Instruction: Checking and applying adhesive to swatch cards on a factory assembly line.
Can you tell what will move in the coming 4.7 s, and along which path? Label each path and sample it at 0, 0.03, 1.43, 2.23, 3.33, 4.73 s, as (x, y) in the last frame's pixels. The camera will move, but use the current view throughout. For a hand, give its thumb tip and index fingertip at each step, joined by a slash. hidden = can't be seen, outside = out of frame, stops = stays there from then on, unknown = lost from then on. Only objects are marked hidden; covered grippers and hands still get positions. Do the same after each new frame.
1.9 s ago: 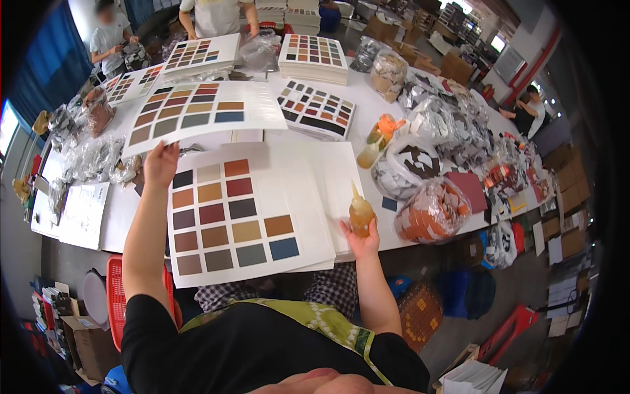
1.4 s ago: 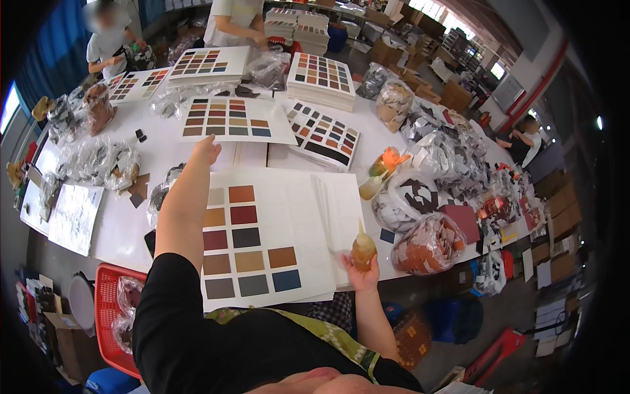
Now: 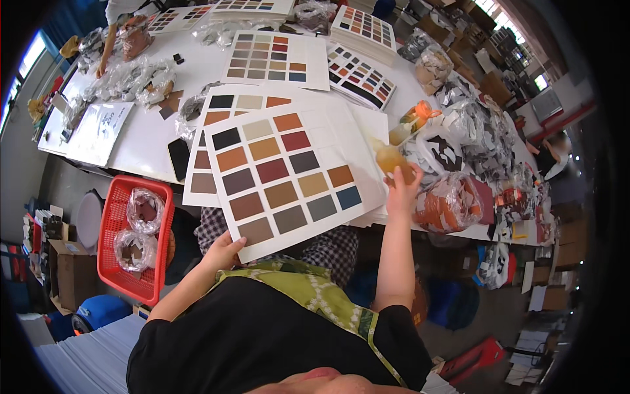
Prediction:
amber glue squeeze bottle: (392, 162) (387, 162) (364, 194) (366, 172) (359, 151) (369, 143)
right hand: (400, 170)/(408, 165) (394, 169)/(404, 164) (366, 200)/(381, 194) (369, 177)/(383, 174) (362, 155)/(376, 153) (372, 145)/(383, 143)

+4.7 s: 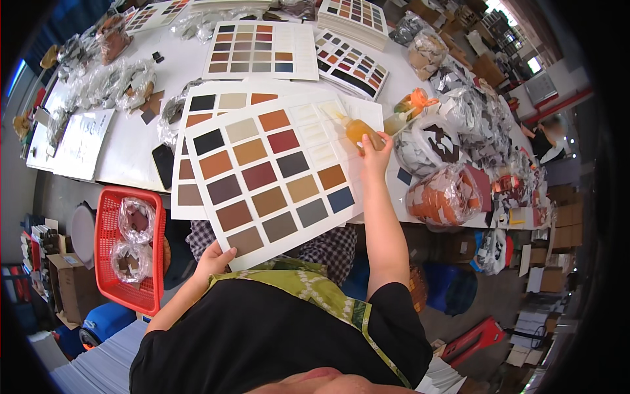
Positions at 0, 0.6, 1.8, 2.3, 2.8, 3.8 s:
amber glue squeeze bottle: (361, 134) (376, 148) (376, 174) (377, 183) (384, 195) (393, 214)
left hand: (234, 249)/(238, 237) (232, 249)/(236, 237) (228, 245)/(232, 233) (227, 245)/(231, 232) (226, 244)/(230, 231) (223, 241)/(228, 231)
right hand: (365, 137)/(376, 134) (378, 151)/(391, 149) (380, 179)/(392, 175) (381, 188)/(393, 184) (387, 200)/(400, 197) (395, 218)/(406, 215)

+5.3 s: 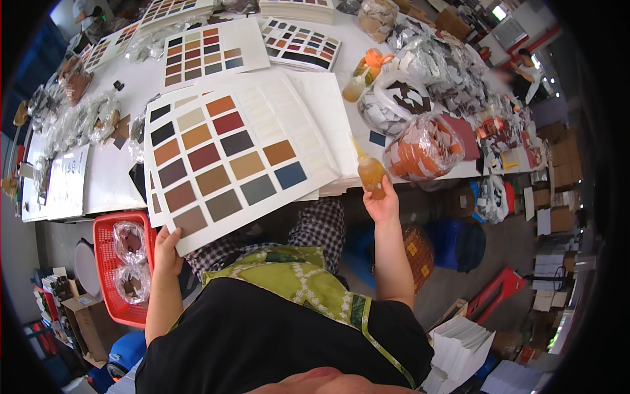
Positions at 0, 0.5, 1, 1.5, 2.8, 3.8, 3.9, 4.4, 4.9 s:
amber glue squeeze bottle: (371, 174) (343, 142) (346, 139) (345, 150) (359, 153) (347, 147) (347, 145) (342, 146) (359, 139)
white color swatch card: (239, 158) (193, 151) (189, 164) (194, 171) (114, 108) stops
white color swatch card: (212, 134) (212, 134) (212, 134) (212, 134) (212, 134) (212, 134) (212, 134) (236, 152) (248, 153)
left hand: (176, 229)/(180, 219) (139, 234)/(145, 206) (186, 215)/(171, 191) (170, 207)/(155, 191) (112, 143)/(103, 139) (184, 225)/(156, 213) (190, 230)/(158, 211) (178, 231)/(149, 204) (171, 234)/(162, 213)
right hand: (381, 177)/(380, 172) (360, 147)/(347, 136) (356, 142)/(344, 131) (361, 148)/(346, 138) (372, 154)/(358, 145) (361, 149)/(349, 140) (361, 149)/(349, 139) (358, 148)/(352, 140) (377, 145)/(377, 133)

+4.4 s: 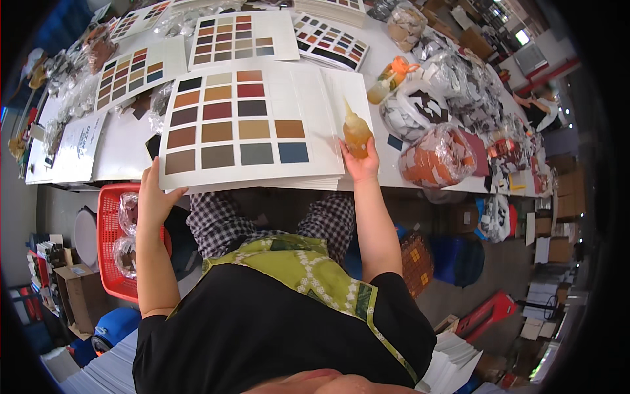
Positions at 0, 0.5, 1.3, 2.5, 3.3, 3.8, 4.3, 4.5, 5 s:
amber glue squeeze bottle: (356, 134) (375, 125) (364, 154) (356, 151) (343, 140) (336, 131) (334, 121) (335, 112) (348, 108)
white color swatch card: (251, 126) (266, 129) (273, 156) (271, 155) stops
left hand: (181, 190)/(156, 158) (173, 189)/(168, 168) (229, 221)/(234, 211) (229, 218)/(234, 211) (230, 220)/(235, 212) (231, 218)/(236, 211) (232, 219)/(236, 212) (231, 220)/(236, 212) (220, 219)/(223, 208)
right hand: (371, 138)/(366, 130) (391, 132)/(392, 122) (366, 161)/(380, 153) (359, 156)/(374, 150) (349, 144)/(362, 137) (341, 133)/(354, 128) (338, 123)/(351, 117) (337, 113)/(350, 110) (355, 109)/(365, 108)

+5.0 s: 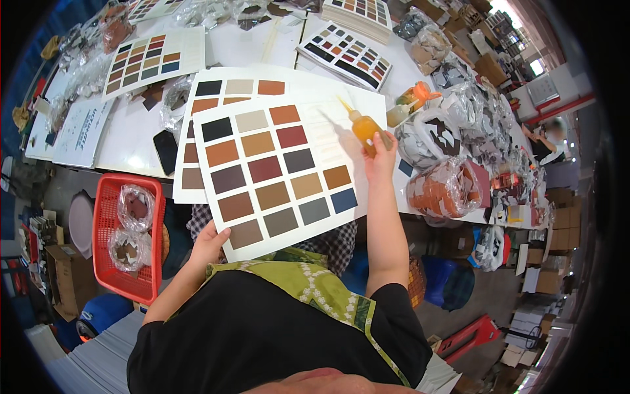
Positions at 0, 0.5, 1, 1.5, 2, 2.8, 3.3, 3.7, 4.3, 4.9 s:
amber glue squeeze bottle: (368, 131) (373, 136) (376, 144) (383, 158) (381, 162) (386, 180) (389, 189) (392, 197) (392, 206) (398, 222)
right hand: (376, 135)/(384, 133) (374, 138)/(388, 136) (378, 147)/(391, 146) (387, 160)/(399, 159) (384, 165)/(396, 164) (389, 182)/(401, 182) (393, 192)/(404, 190) (397, 201)/(406, 199) (396, 209)/(406, 207) (403, 225)/(411, 222)

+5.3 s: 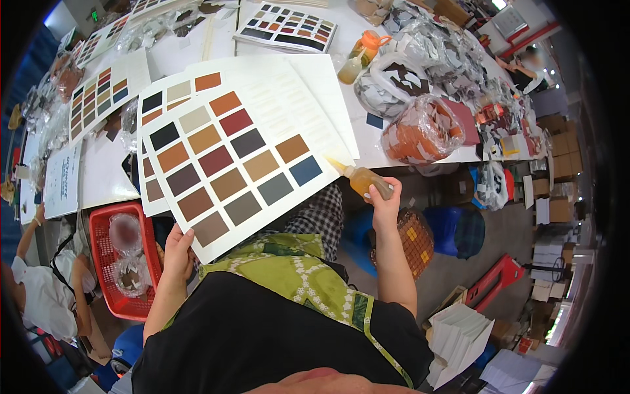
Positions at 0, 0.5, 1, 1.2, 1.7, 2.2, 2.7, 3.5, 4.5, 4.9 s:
amber glue squeeze bottle: (368, 183) (381, 187) (378, 183) (371, 187) (352, 176) (359, 116) (349, 120) (349, 126) (353, 120) (362, 125)
white color swatch card: (235, 157) (236, 157) (235, 158) (235, 157) (228, 142) (202, 147) (208, 142) (224, 3) (258, 36) (258, 36)
left hand: (192, 229)/(193, 217) (191, 230)/(193, 216) (191, 230)/(192, 217) (192, 233)/(192, 218) (148, 207)/(162, 196) (155, 206)/(156, 187) (183, 188)/(167, 172) (194, 34)/(182, 25) (95, 99)/(76, 103) (85, 132)/(74, 127)
right hand: (374, 186)/(385, 179) (385, 190)/(396, 185) (383, 186)/(392, 180) (383, 186)/(388, 178) (369, 175)/(364, 168) (372, 120)/(360, 109) (363, 123)/(352, 114) (364, 129)/(350, 121) (370, 122)/(357, 114) (370, 120)/(359, 111)

